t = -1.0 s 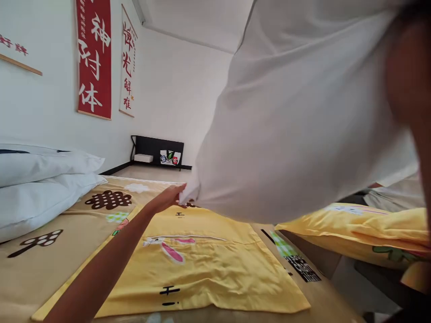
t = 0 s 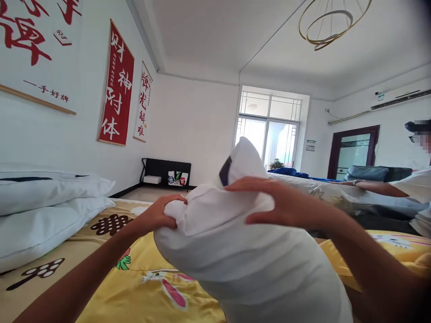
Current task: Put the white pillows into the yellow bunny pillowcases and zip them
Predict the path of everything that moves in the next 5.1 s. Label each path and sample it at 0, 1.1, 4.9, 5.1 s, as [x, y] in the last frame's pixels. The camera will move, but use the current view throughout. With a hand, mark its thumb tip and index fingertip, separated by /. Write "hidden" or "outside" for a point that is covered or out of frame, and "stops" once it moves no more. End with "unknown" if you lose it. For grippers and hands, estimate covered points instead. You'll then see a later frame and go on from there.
white pillow: [253, 247] [248, 264] [239, 268] [218, 272]
yellow bunny pillowcase: [165, 283] [165, 283] [154, 319] [127, 281]
left hand: [177, 222]/[186, 210] [169, 200]/[167, 192] [162, 251]/[164, 255] [161, 251]/[164, 252]
right hand: [242, 210]/[229, 180] [154, 242]/[184, 209] [168, 249]/[168, 248] [143, 294]/[144, 278]

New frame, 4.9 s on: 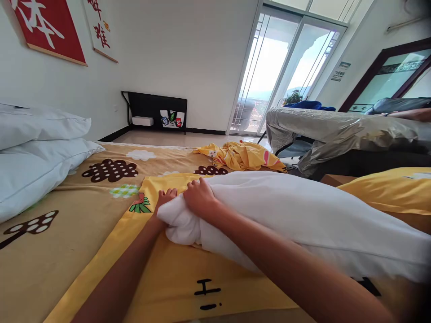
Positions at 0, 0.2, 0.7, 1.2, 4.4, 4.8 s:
white pillow: [290, 220] [279, 237] [292, 195] [281, 199] [341, 247] [283, 236]
yellow bunny pillowcase: [185, 265] [143, 234] [194, 260] [192, 265] [175, 262] [176, 277]
left hand: [176, 199]/[179, 202] [175, 199]/[178, 198] [180, 211]/[186, 207] [191, 257]/[191, 246] [233, 265]/[218, 260] [226, 221]/[216, 230]
right hand: [186, 200]/[185, 198] [170, 266]/[165, 242] [218, 172]/[207, 172] [197, 194]/[179, 182] [277, 234]/[253, 224] [233, 190]/[232, 183]

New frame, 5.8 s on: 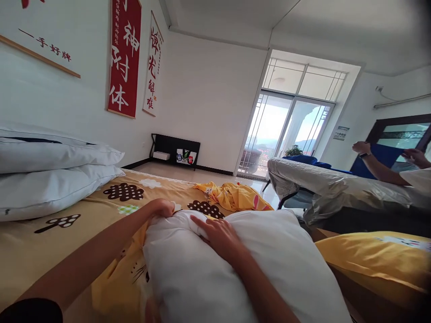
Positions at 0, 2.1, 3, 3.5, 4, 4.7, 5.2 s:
white pillow: [242, 265] [272, 256] [264, 247] [228, 228] [224, 229] [232, 237] [229, 229]
yellow bunny pillowcase: [128, 274] [181, 203] [186, 230] [186, 219] [190, 222] [187, 219] [179, 226]
left hand: [178, 214]/[175, 213] [163, 180]/[164, 179] [168, 195]/[173, 206] [174, 200]/[176, 211] [169, 201]/[177, 212] [173, 195]/[165, 208] [170, 203]/[162, 209]
right hand: [200, 235]/[191, 216] [245, 189]/[245, 197] [196, 189]/[192, 190] [195, 165]/[195, 171] [194, 188]/[197, 190] [211, 171]/[213, 175] [181, 188]/[189, 194]

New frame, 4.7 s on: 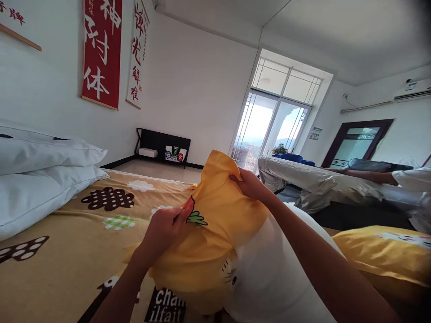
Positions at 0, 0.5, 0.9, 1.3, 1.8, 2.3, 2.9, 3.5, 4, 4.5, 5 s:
white pillow: [276, 265] [279, 258] [280, 260] [285, 257] [286, 260] [271, 257] [279, 260] [275, 268] [258, 255] [264, 263] [258, 242]
yellow bunny pillowcase: [205, 238] [200, 251] [199, 251] [198, 254] [203, 252] [194, 249] [200, 248] [188, 257] [181, 271] [173, 286] [142, 258]
left hand: [187, 208]/[176, 226] [186, 220]/[174, 229] [188, 220]/[191, 210] [190, 219]/[191, 207] [181, 209]/[180, 221] [182, 220]/[172, 233] [153, 200]/[152, 180] [171, 205]/[166, 199] unknown
right hand: [229, 175]/[230, 179] [200, 200]/[209, 208] [224, 183]/[217, 184] [204, 204]/[203, 207] [215, 193]/[220, 192] [202, 191]/[210, 187] [205, 149]/[217, 148] [166, 180]/[178, 182] [237, 258]/[225, 238] [253, 282]/[230, 269] [220, 254]/[205, 244]

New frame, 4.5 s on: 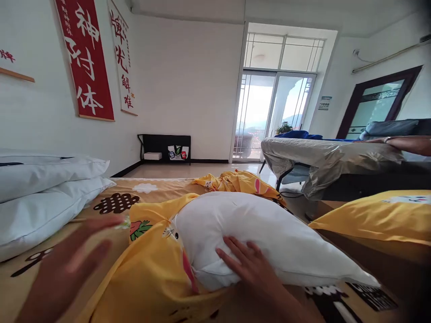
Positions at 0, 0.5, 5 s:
white pillow: [249, 240] [243, 222] [288, 265]
yellow bunny pillowcase: [152, 265] [138, 248] [181, 242]
left hand: [121, 242]/[130, 222] [192, 265]/[189, 262] unknown
right hand: [240, 258]/[218, 250] [208, 237]/[194, 230] [258, 256]/[265, 260]

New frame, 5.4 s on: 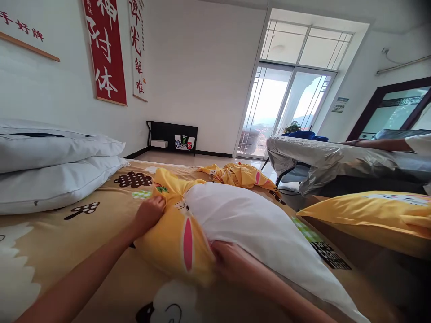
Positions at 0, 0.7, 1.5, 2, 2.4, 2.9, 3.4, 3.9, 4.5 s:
white pillow: [246, 229] [239, 227] [247, 225] [236, 235] [240, 236] [231, 239] [235, 202] [231, 212] [230, 205]
yellow bunny pillowcase: [175, 229] [168, 224] [166, 236] [154, 231] [143, 231] [152, 234] [157, 212] [166, 215] [165, 211]
left hand: [161, 207]/[163, 209] [142, 186]/[139, 190] [164, 194]/[162, 194] [190, 185]/[186, 184] [203, 174]/[205, 172] [188, 185]/[190, 182] [189, 159]/[190, 157] [192, 218]/[195, 218] [208, 232]/[204, 232]
right hand: [216, 264]/[212, 262] [207, 232]/[222, 235] [231, 191]/[229, 190] [235, 211]/[242, 218] [217, 233]/[223, 241] [235, 213]/[239, 219] [242, 168]/[243, 174] [223, 224]/[217, 208] [212, 212]/[202, 213]

